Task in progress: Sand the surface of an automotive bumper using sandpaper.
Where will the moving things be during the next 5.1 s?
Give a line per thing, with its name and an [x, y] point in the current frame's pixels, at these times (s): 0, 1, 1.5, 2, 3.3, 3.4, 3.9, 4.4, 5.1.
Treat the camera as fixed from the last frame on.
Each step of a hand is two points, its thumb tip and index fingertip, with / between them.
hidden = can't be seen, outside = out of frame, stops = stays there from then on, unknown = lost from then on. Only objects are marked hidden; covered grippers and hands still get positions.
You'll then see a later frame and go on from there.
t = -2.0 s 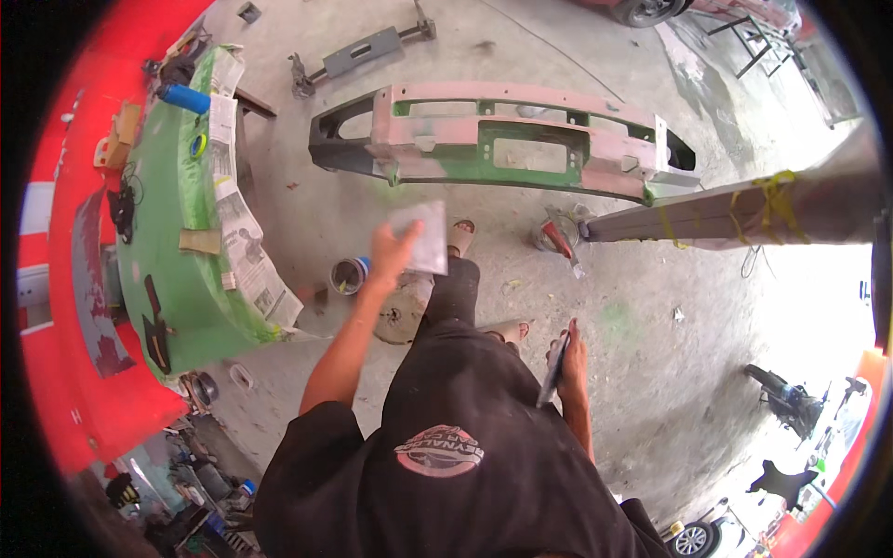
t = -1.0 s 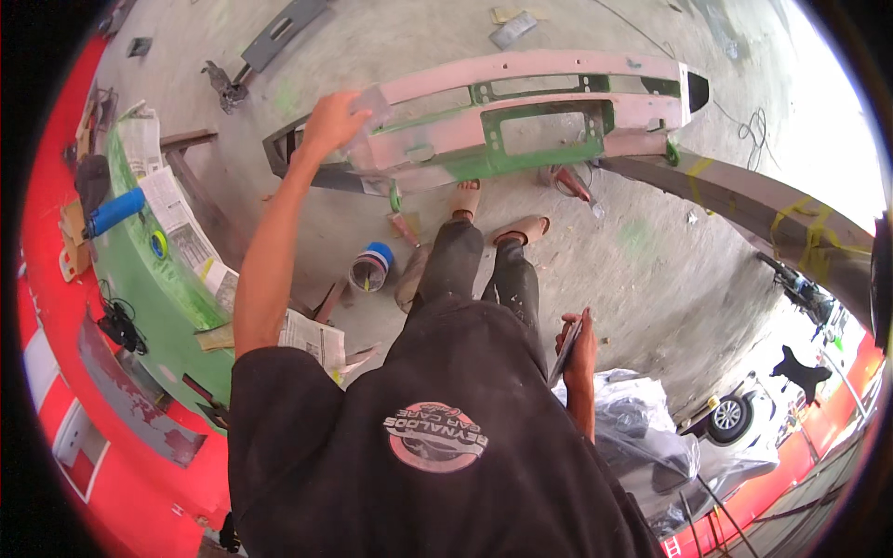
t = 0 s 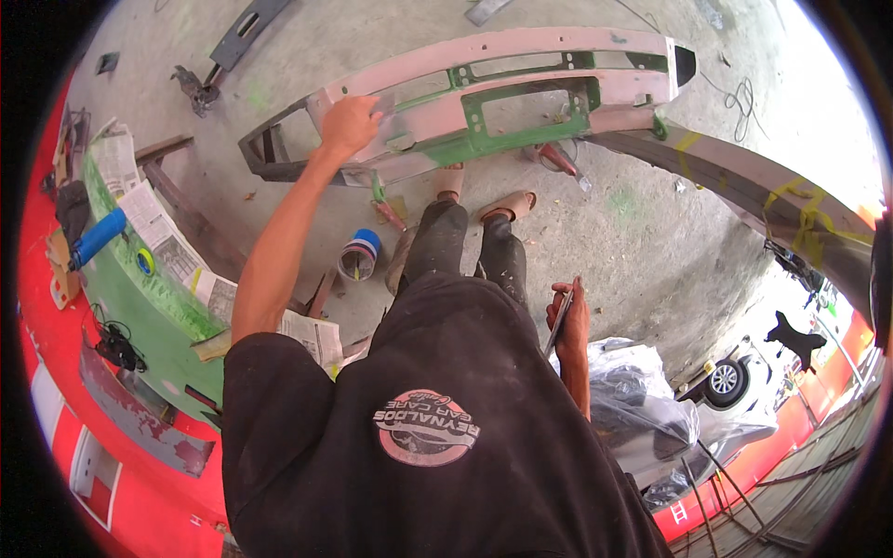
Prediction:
light grey rectangular scraper sheet: [377, 112] [359, 126] [382, 123] [394, 134] [407, 101] [407, 99] [409, 100] [411, 100] [381, 112]
left hand: [380, 113]/[374, 99] [367, 117]/[351, 103] [382, 127]/[371, 111] [395, 137]/[387, 130] [410, 106]/[402, 92] [409, 105]/[401, 92] unknown

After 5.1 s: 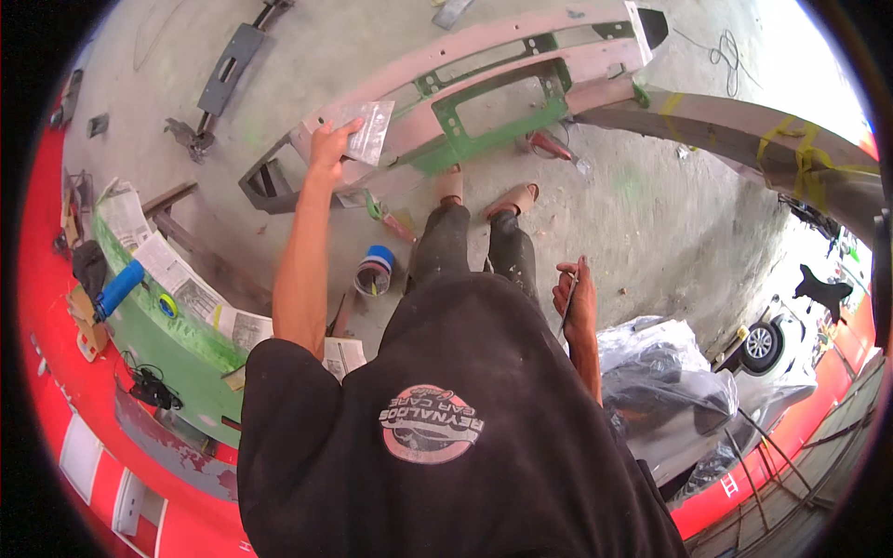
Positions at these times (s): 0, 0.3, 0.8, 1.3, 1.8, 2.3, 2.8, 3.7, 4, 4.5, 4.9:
light grey rectangular scraper sheet: [364, 133] [380, 142] [395, 131] [404, 133] [447, 193] [510, 258] [522, 265] [533, 257] [530, 248] [548, 234] [554, 208]
dark rectangular scraper sheet: [568, 301] [567, 304] [566, 309] [563, 308] [563, 312] [549, 300] [551, 303] [554, 301] [551, 295] [572, 290] [577, 267]
left hand: [356, 119]/[353, 117] [380, 138]/[366, 129] [397, 134]/[389, 121] [409, 139]/[404, 134] [445, 183]/[439, 175] [516, 243]/[518, 238] [393, 146]/[355, 129] [427, 176]/[409, 152] [479, 212]/[470, 203] [556, 231]/[550, 225] [555, 214]/[546, 207]

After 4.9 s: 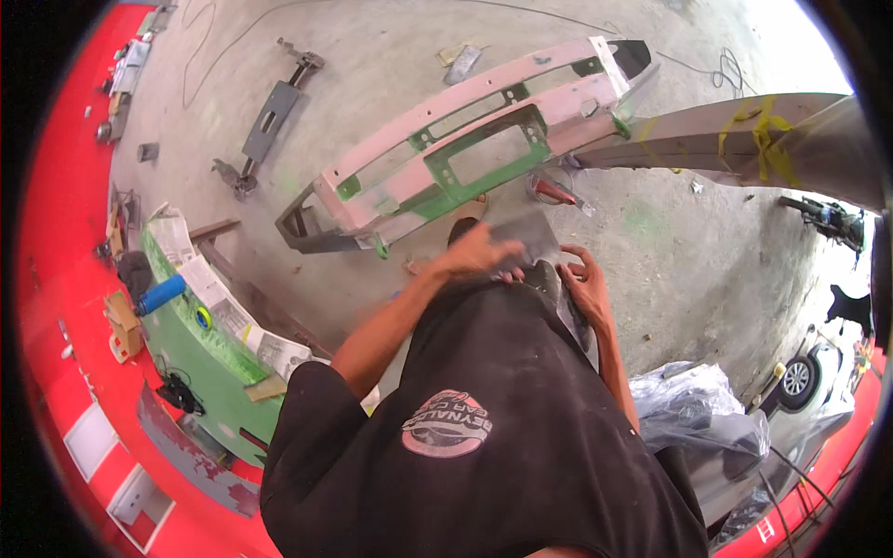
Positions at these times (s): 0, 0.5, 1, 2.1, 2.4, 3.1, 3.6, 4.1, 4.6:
light grey rectangular scraper sheet: [523, 240] [409, 136] [403, 117] [378, 105] [432, 96] [488, 75] [483, 66] [484, 69] [480, 81]
dark rectangular scraper sheet: [555, 296] [561, 329] hidden [537, 346] [534, 349] [510, 369] [515, 364] stops
left hand: [522, 244]/[519, 241] [411, 138]/[412, 146] [405, 119]/[389, 125] [381, 102]/[385, 107] [436, 100]/[434, 107] [486, 78]/[480, 79] [482, 73]/[472, 73] [483, 74]/[471, 82] [483, 82]/[476, 94]
right hand: [557, 266]/[559, 264] [579, 286]/[571, 292] [553, 344]/[545, 344] [552, 335]/[541, 337] [551, 337]/[539, 339] [523, 362]/[513, 362] [536, 350]/[525, 348] stops

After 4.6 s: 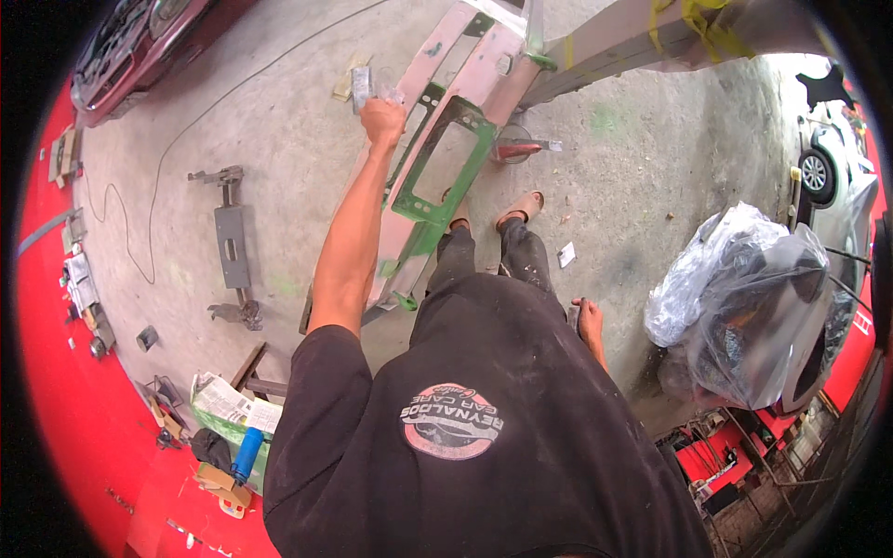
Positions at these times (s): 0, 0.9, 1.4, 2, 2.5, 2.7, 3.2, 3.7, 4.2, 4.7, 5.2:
light grey rectangular scraper sheet: [389, 102] [373, 91] [382, 95] [377, 112] [379, 118] [379, 118] [392, 114] [388, 101] [422, 139] [490, 172] [442, 160]
dark rectangular scraper sheet: [572, 318] [571, 323] [568, 319] [577, 310] [578, 310] [583, 306] [584, 309] [587, 316] [575, 304] [539, 223] [500, 162]
left hand: [392, 101]/[394, 115] [381, 99]/[382, 118] [388, 97]/[385, 116] [383, 112]/[392, 124] [384, 118]/[394, 131] [385, 117]/[394, 130] [390, 114]/[391, 121] [390, 106]/[390, 107] [420, 140]/[428, 141] [473, 184]/[477, 183] [418, 147]/[423, 160]
right hand: [582, 299]/[572, 303] [581, 306]/[571, 310] [579, 297]/[569, 301] [585, 284]/[575, 289] [586, 284]/[576, 291] [589, 276]/[579, 282] [589, 277]/[579, 284] [594, 285]/[584, 289] [585, 267]/[575, 276] [515, 165]/[514, 182] [440, 134]/[455, 144]

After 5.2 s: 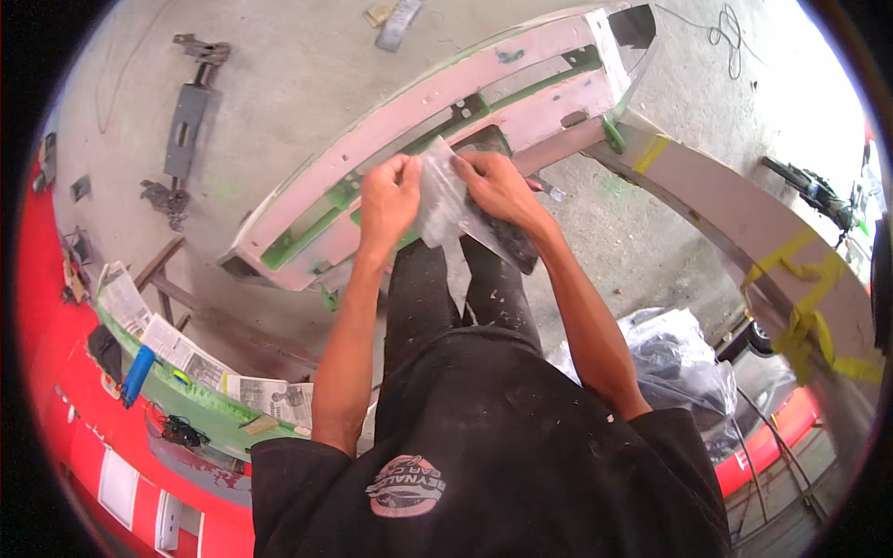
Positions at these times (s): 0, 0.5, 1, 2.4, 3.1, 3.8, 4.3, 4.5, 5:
light grey rectangular scraper sheet: [441, 193] [440, 156] [439, 158] [412, 152] [382, 136] [459, 162] [477, 159] [470, 160] [464, 155]
dark rectangular scraper sheet: [502, 234] [491, 185] [489, 185] [449, 186] [404, 151] [504, 159] [531, 177] [523, 161] [518, 157]
left hand: [423, 164]/[420, 177] [425, 115]/[420, 126] [423, 116]/[421, 127] [427, 97]/[412, 108] [425, 94]/[417, 90] [438, 121]/[448, 126] [450, 128]/[466, 134] [442, 122]/[457, 132] [440, 117]/[450, 126]
right hand: [456, 164]/[466, 178] [452, 116]/[455, 148] [449, 119]/[440, 144] [439, 118]/[425, 127] [436, 109]/[411, 109] [449, 106]/[462, 112] [474, 113]/[484, 119] [465, 109]/[477, 120] [456, 106]/[467, 118]

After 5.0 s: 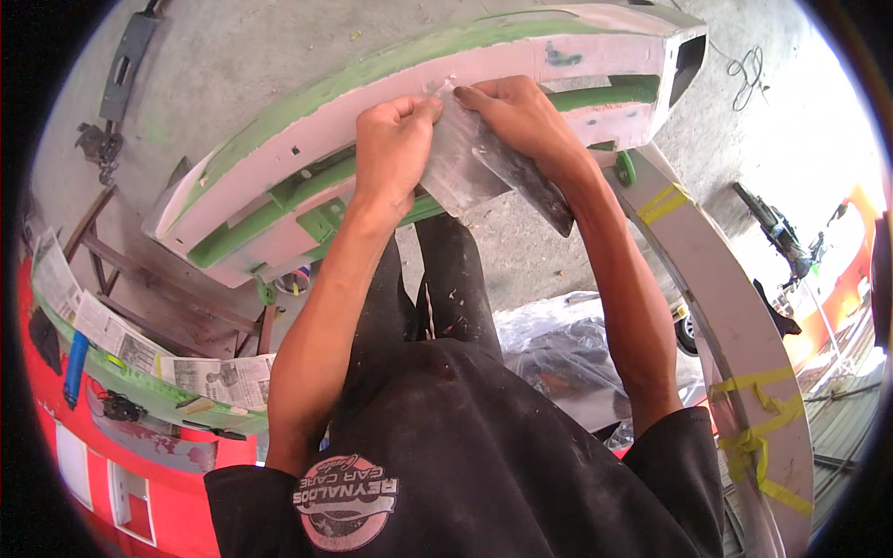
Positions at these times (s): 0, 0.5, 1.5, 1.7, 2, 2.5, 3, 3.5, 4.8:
light grey rectangular scraper sheet: [456, 160] [461, 158] [418, 160] [403, 154] [385, 142] [375, 166] [397, 152] [405, 152] [409, 156]
dark rectangular scraper sheet: [525, 179] [530, 176] [477, 195] [446, 199] [423, 194] [396, 221] [443, 196] [460, 195] [463, 192]
left hand: [435, 103]/[446, 116] [434, 106]/[449, 120] [427, 95]/[425, 105] [424, 92]/[417, 103] [420, 81]/[407, 90] [423, 106]/[408, 103] [418, 95]/[417, 105] [419, 96]/[422, 107] [426, 95]/[429, 109]
right hand: [462, 94]/[468, 106] [462, 97]/[467, 112] [452, 94]/[449, 119] [444, 97]/[427, 116] [439, 92]/[413, 110] [450, 113]/[411, 128] [446, 96]/[433, 116] [448, 96]/[439, 122] [452, 92]/[450, 117]

